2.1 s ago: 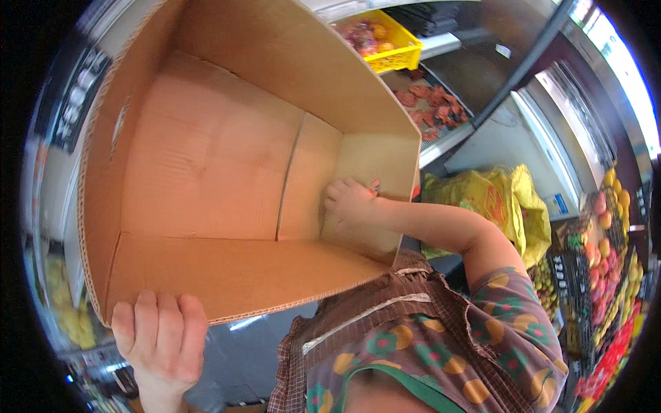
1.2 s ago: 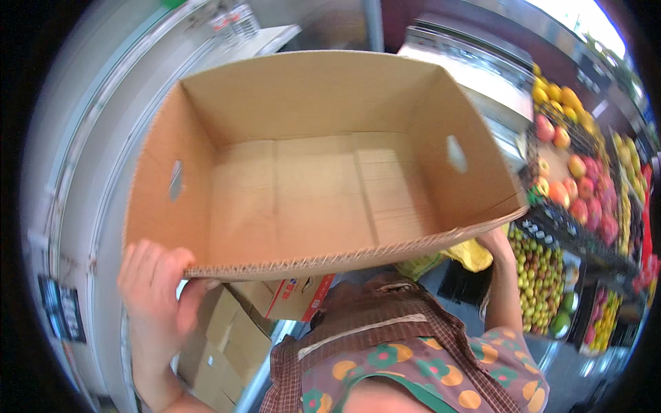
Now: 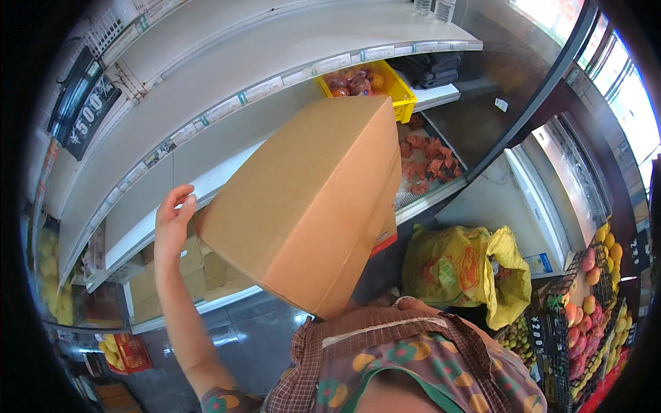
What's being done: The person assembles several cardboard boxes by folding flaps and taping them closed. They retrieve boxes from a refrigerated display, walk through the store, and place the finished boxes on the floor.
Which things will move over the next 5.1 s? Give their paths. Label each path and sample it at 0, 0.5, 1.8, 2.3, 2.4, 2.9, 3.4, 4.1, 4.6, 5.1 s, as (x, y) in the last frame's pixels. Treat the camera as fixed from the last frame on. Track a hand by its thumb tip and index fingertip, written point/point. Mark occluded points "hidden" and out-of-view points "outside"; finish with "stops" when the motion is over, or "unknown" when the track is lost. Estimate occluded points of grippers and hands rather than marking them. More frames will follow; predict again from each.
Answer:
small black-handled knife: hidden hidden hidden (420, 244) (430, 230) (419, 192) (393, 165) (386, 184) (363, 291) (349, 311)
left hand: (192, 196)/(193, 193) (298, 319)/(302, 313) (392, 295)/(396, 287) (415, 249)/(412, 249) (407, 246)/(405, 250) (377, 279)/(371, 265) (274, 256)/(259, 215) (286, 258)/(276, 217) (296, 251)/(289, 215) (336, 250)/(329, 211)
right hand: (398, 305)/(400, 303) (388, 302)/(390, 301) (447, 289)/(447, 288) (434, 235)/(434, 232) (449, 208)/(445, 207) (419, 183)/(411, 189) (387, 156)/(385, 161) (378, 176)/(380, 184) (353, 277)/(352, 287) (353, 331)/(357, 325)

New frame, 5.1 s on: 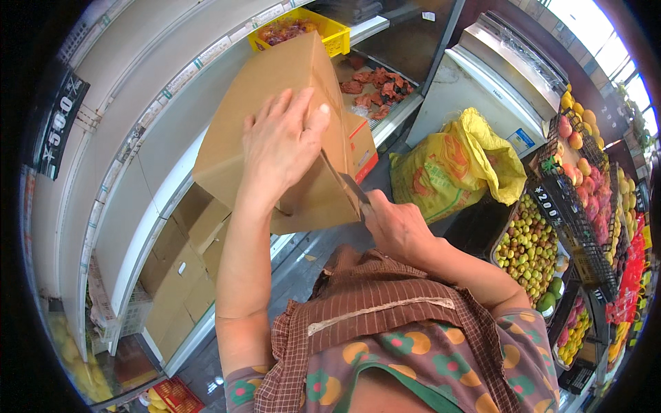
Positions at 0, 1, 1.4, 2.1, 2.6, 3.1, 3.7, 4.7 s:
plain brown cardboard box: (284, 139) (279, 130) (246, 151) (246, 158) (247, 160) (256, 151) (248, 134) (255, 143)
small black-handled knife: (358, 194) (412, 152) (341, 64) (307, 57) (311, 75) (355, 103) (213, 153) (174, 189)
left hand: (321, 113)/(304, 91) (219, 187)/(215, 148) (197, 204)/(165, 218) (217, 222)/(217, 236) (210, 219)/(215, 233) (206, 212)/(211, 220) (227, 207)/(225, 204) (260, 225)/(255, 219)
right hand: (372, 216)/(372, 206) (411, 181)/(411, 179) (340, 64)/(340, 67) (313, 62)/(316, 64) (317, 77)/(321, 76) (362, 102)/(363, 100) (236, 135)/(216, 137) (180, 195)/(188, 170)

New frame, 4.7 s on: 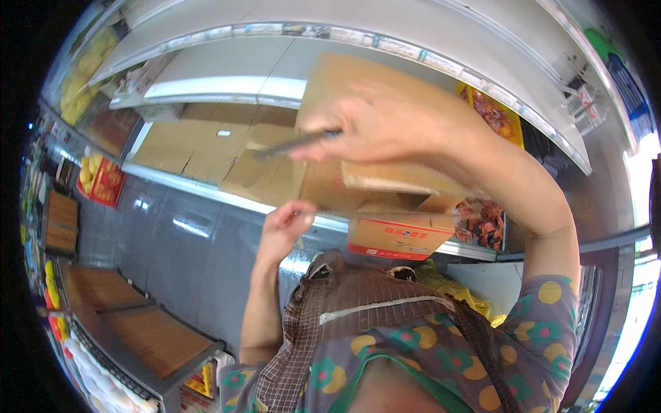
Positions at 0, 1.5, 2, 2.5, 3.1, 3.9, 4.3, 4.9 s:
plain brown cardboard box: (377, 150) (375, 173) (373, 215) (380, 310) (420, 180) (411, 83) (378, 82) (382, 84)
small black-handled knife: (297, 142) (537, 199) (536, 238) (547, 276) (631, 197) (460, 258) (452, 229) (442, 152)
left hand: (311, 220)/(314, 211) (335, 231)/(321, 223) (250, 271)/(293, 131) (199, 353)/(240, 339) (263, 170)/(269, 156) (419, 191)/(443, 178) (413, 78)/(413, 39) (431, 50)/(421, 30)
right hand: (297, 162)/(325, 140) (520, 195)/(525, 199) (534, 230)/(525, 242) (549, 265)/(531, 275) (633, 192)/(630, 178) (456, 257)/(448, 254) (448, 229)/(441, 227) (438, 142)/(410, 141)

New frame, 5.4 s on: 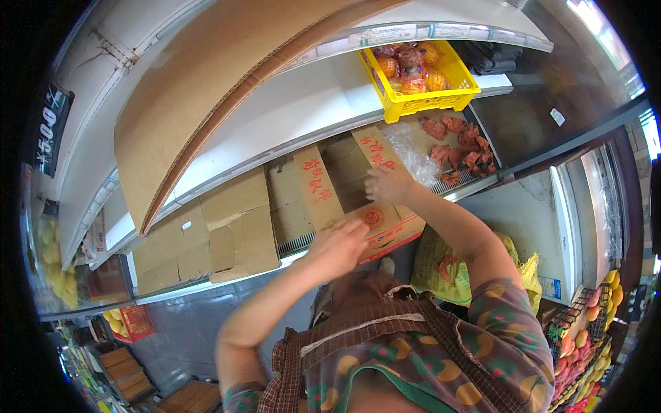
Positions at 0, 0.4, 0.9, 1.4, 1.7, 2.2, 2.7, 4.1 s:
red-printed cardboard box: (356, 191) (339, 206) (357, 216) (364, 217) (361, 213) (364, 214) (344, 214) (350, 219)
small black-handled knife: (344, 228) (347, 236) (363, 274) (377, 276) (366, 255) (371, 252) hidden (415, 243)
left hand: (362, 242)/(359, 226) (325, 232)/(316, 233) (341, 255)/(328, 259) (353, 253)/(341, 259) (345, 272)/(338, 257) (363, 280)/(350, 278) (361, 293)/(350, 261) (379, 291)/(361, 280)
right hand: (366, 194)/(370, 189) (361, 232)/(355, 225) (372, 281)/(363, 273) (382, 280)/(382, 270) (369, 261)/(372, 256) (384, 256)/(388, 256) (361, 236)/(366, 239) (409, 254)/(410, 232)

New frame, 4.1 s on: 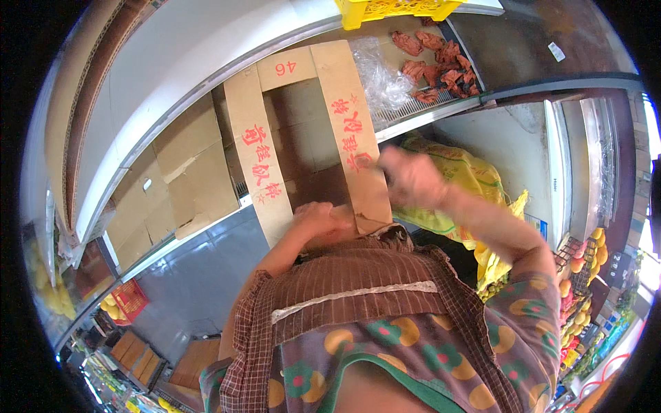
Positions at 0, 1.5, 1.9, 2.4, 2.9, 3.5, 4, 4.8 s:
red-printed cardboard box: (308, 145) (303, 148) (305, 145) (351, 184) (335, 179) (343, 172) (334, 178) (347, 178)
small black-handled knife: (386, 170) (410, 138) (412, 117) (275, 156) (254, 143) (288, 153) (275, 117) (445, 176)
left hand: (348, 226)/(329, 214) (346, 188)/(325, 192) (307, 162)/(281, 162) (365, 223)/(358, 212) (333, 253)/(327, 252) (297, 197)/(244, 183) (296, 205)/(247, 192) (424, 164)/(417, 160)
right hand: (380, 185)/(379, 158) (408, 144)/(410, 143) (418, 122)/(423, 118) (265, 184)/(253, 180) (250, 164)/(241, 158) (299, 152)/(273, 131) (288, 134)/(279, 131) (442, 177)/(437, 179)

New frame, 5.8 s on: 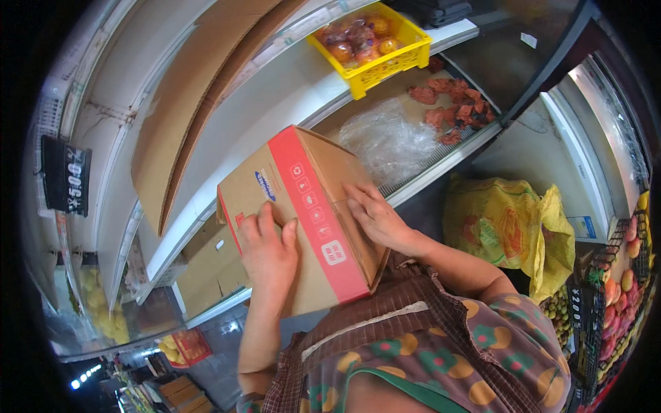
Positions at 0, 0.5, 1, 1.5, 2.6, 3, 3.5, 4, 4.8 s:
red-printed cardboard box: (305, 222) (283, 236) (274, 231) (278, 227) hidden hidden hidden hidden hidden
small black-handled knife: (346, 200) (302, 235) (261, 241) (271, 233) (331, 212) (328, 211) (333, 209) (385, 191) (369, 218)
left hand: (282, 223)/(260, 205) (216, 245)/(210, 241) (213, 234)/(210, 231) (213, 227)/(211, 221) unknown
right hand: (350, 207)/(347, 187) (304, 243)/(301, 228) (274, 243)/(268, 234) (295, 236)/(285, 231) (345, 213)/(338, 210) (344, 213)/(334, 207) (349, 211)/(339, 205) (391, 192)/(384, 190) (373, 220)/(377, 224)

